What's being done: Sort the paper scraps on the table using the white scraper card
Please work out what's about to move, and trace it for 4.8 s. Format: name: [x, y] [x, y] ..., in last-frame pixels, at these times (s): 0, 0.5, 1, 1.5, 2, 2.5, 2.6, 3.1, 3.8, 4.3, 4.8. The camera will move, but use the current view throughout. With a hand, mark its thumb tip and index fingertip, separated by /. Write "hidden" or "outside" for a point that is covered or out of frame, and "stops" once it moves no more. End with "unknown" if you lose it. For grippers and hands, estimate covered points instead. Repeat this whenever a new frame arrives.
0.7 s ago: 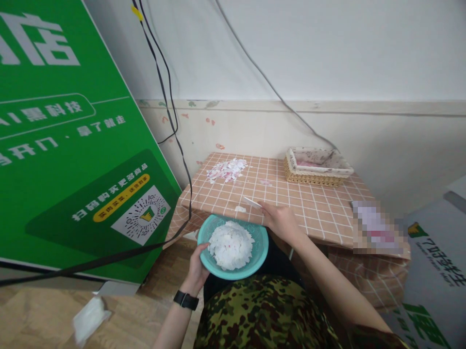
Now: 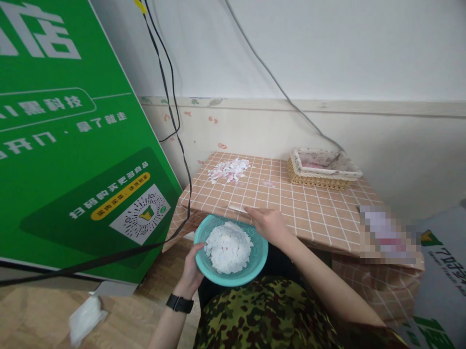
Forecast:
white scraper card: [239, 210] [253, 181] [247, 180] [252, 176] [251, 182] [257, 181] [255, 181] [257, 175] [270, 177] [264, 186] [263, 186]
left hand: [206, 244]/[211, 240] [207, 249]/[211, 246] [210, 252]/[215, 251] stops
right hand: [253, 218]/[244, 209] [262, 183]/[259, 180] [252, 177]/[250, 176] [257, 173]/[258, 174] [254, 175]/[254, 175] [259, 174]/[259, 175] [259, 173]/[258, 174] [260, 170]/[259, 168] [257, 165]/[257, 169] [245, 177]/[245, 176] [243, 179]/[243, 178]

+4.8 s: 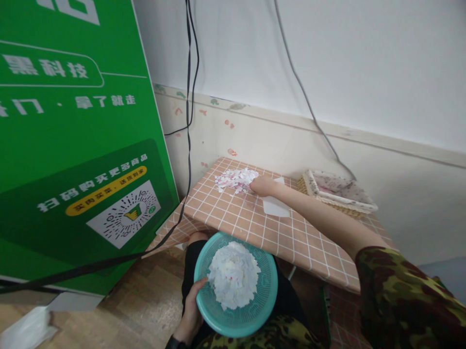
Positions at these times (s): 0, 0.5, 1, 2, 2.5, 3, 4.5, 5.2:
teal plastic colander with white scraps: [236, 285] [236, 284] [236, 285] [236, 285] [237, 286] [257, 291] [262, 283] [265, 276]
white scraper card: [277, 205] [274, 208] [275, 208] [277, 212] [274, 212] [277, 214] [276, 216] [271, 219]
left hand: [208, 277]/[214, 274] [208, 277]/[215, 274] [208, 277]/[214, 275] [208, 277]/[214, 275] [210, 277]/[216, 275] [227, 276]/[231, 269] [233, 273]/[231, 257] [240, 244]/[239, 235]

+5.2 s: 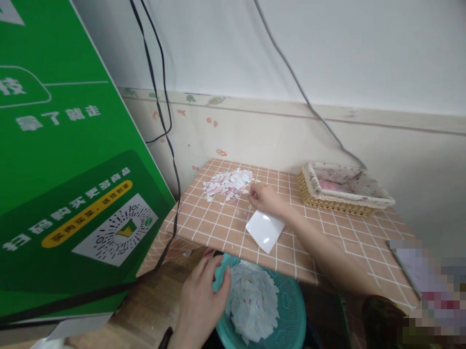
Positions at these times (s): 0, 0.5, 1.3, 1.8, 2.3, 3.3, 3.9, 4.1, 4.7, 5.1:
white scraper card: [265, 230] [270, 226] [275, 224] [273, 219] [272, 218] [276, 221] [277, 222] [279, 223] [278, 219] [280, 223]
left hand: [227, 269]/[227, 256] [261, 186]/[260, 188] [261, 186]/[260, 189] [258, 186]/[257, 186] [258, 184]/[258, 187] [256, 190]/[256, 190] [248, 190]/[248, 187] [251, 192]/[251, 187] [256, 192]/[254, 188] [252, 189]/[254, 185]
right hand: [252, 195]/[251, 197] [260, 191]/[256, 188] [259, 193]/[252, 186] [257, 191]/[252, 182] [257, 190]/[253, 183] [259, 193]/[256, 194] [261, 196]/[255, 195] [263, 198]/[257, 197] [259, 192]/[260, 195] [263, 200]/[259, 199]

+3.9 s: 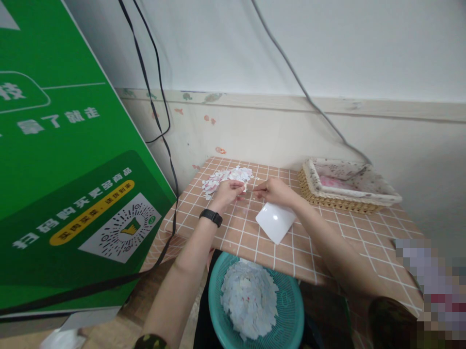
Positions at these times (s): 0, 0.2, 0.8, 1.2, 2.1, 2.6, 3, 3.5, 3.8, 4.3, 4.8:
teal plastic colander with white scraps: [256, 303] [256, 303] [256, 303] [256, 303] [252, 307] [257, 314] [255, 314] [244, 309] stops
white scraper card: [275, 221] [277, 222] [276, 217] [278, 222] [263, 207] [237, 187] [238, 188] [249, 191] [266, 196] [275, 205] [273, 203]
small white paper scrap: hidden hidden hidden hidden hidden hidden hidden [247, 201] [259, 208] stops
left hand: [245, 188]/[245, 185] [249, 190]/[248, 185] [253, 190]/[252, 186] [250, 188]/[252, 183] [217, 297]/[213, 273] [223, 310]/[230, 270] [223, 308]/[229, 273] [213, 301]/[217, 275] [213, 297]/[217, 276] stops
right hand: [258, 194]/[253, 194] [261, 196]/[255, 195] [256, 191]/[258, 194] [261, 199]/[257, 198] [268, 206]/[268, 201] [240, 184]/[244, 185] [240, 185]/[244, 187] [251, 186]/[255, 187] [265, 191]/[270, 193] [277, 198]/[284, 203] [277, 199]/[283, 203]

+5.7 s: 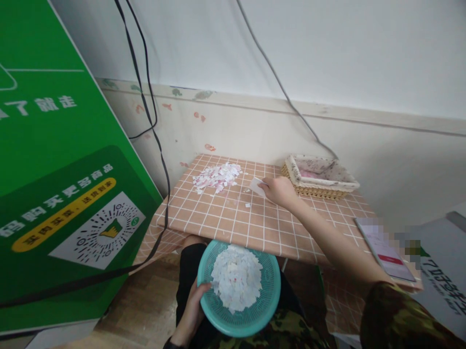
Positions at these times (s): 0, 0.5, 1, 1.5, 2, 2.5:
teal plastic colander with white scraps: [239, 287] [237, 284] [233, 286] [226, 287] stops
white scraper card: [258, 187] [254, 198] [257, 215] [258, 191] [254, 190] [251, 193]
left hand: [210, 281]/[212, 266] [209, 281]/[213, 273] [202, 278]/[208, 275] [196, 281]/[202, 279] stops
right hand: [262, 184]/[267, 187] [261, 196]/[265, 199] [264, 212]/[265, 216] [257, 184]/[263, 188] [256, 184]/[261, 188] [258, 191]/[262, 194]

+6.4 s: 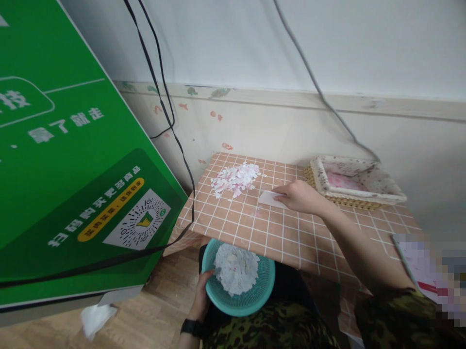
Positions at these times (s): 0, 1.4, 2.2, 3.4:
white scraper card: [270, 199] [263, 207] stops
right hand: [278, 197]/[275, 199] [273, 207]/[270, 210] [276, 206]/[280, 211] [278, 204]/[283, 210]

